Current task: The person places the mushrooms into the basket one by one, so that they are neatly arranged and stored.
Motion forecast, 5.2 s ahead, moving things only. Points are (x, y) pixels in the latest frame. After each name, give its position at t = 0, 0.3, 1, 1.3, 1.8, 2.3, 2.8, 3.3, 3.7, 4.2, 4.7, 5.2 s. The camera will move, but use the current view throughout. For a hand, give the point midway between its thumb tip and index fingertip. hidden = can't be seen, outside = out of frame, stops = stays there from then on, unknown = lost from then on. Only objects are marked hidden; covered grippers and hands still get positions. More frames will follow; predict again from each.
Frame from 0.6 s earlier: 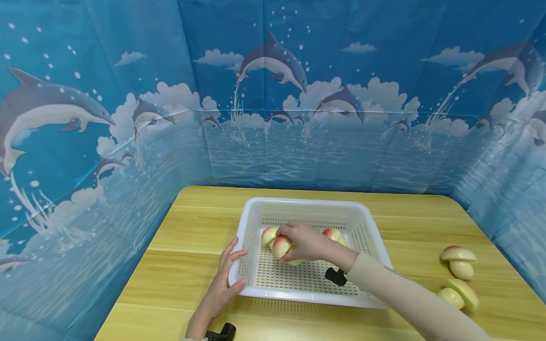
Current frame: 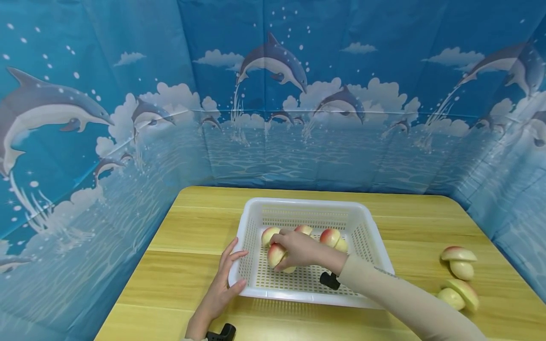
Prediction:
right hand: (281, 258) (279, 261) (278, 264) (279, 265) (279, 266) (280, 266) (280, 267) (280, 265) (280, 261) (282, 247) (290, 232) (310, 224)

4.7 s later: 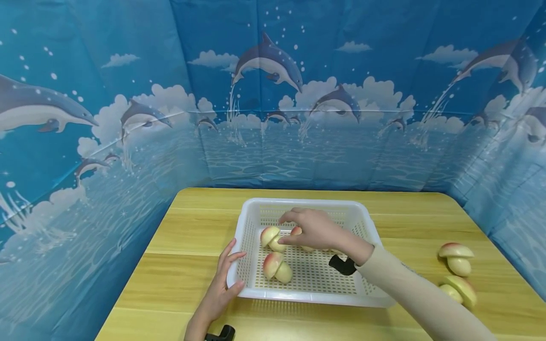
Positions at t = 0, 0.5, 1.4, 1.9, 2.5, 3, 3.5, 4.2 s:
right hand: (288, 233) (307, 224) (358, 202) (384, 202) (411, 210) (425, 219) (439, 228) (460, 240)

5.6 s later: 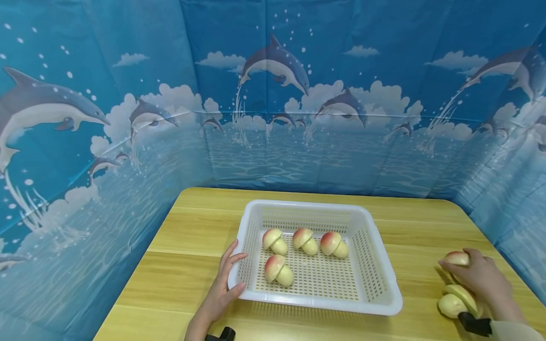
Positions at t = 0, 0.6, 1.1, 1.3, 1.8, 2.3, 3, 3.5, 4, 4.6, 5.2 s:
red-capped cream toy mushroom: (458, 264) (458, 265) (458, 266) (457, 266) (456, 266) (458, 265) (453, 253) (448, 247) (437, 240) (428, 238) (423, 235)
right hand: (464, 256) (464, 256) (464, 256) (464, 256) (463, 256) (465, 255) (458, 245) (449, 240) (438, 234) (429, 232) (423, 230)

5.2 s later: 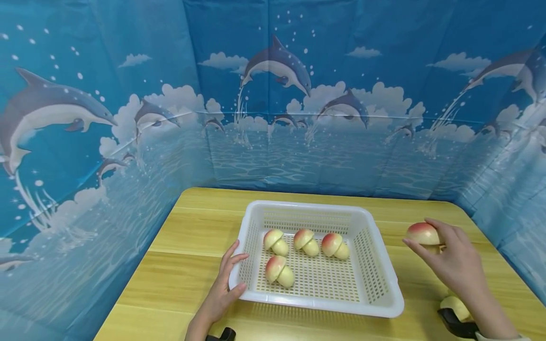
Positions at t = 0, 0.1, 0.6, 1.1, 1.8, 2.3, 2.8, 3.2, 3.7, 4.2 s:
red-capped cream toy mushroom: (426, 238) (424, 237) (409, 232) (384, 232) (359, 235) (338, 246) (333, 252) (327, 262) (321, 271) (317, 273)
right hand: (425, 232) (424, 231) (408, 227) (382, 228) (356, 234) (340, 246) (331, 255) (325, 263) (319, 271) (316, 274)

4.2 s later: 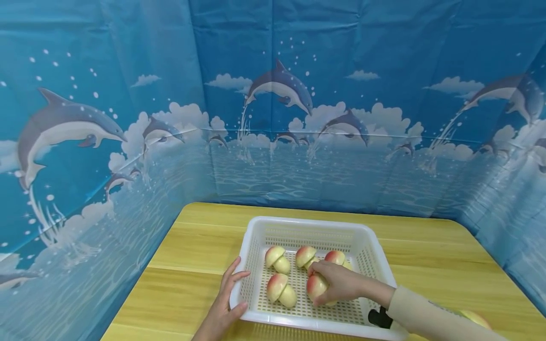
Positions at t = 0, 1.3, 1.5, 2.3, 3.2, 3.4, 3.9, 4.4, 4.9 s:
right hand: (318, 290) (316, 290) (315, 290) (314, 287) (318, 284) (323, 279) (342, 257) (374, 242) (414, 245)

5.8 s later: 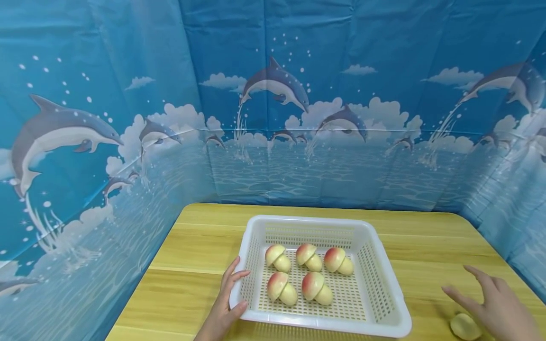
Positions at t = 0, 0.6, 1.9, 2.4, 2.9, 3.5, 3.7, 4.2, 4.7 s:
red-capped cream toy mushroom: (468, 324) (468, 324) hidden hidden (473, 321) (473, 312) (472, 308) (469, 301) (462, 289)

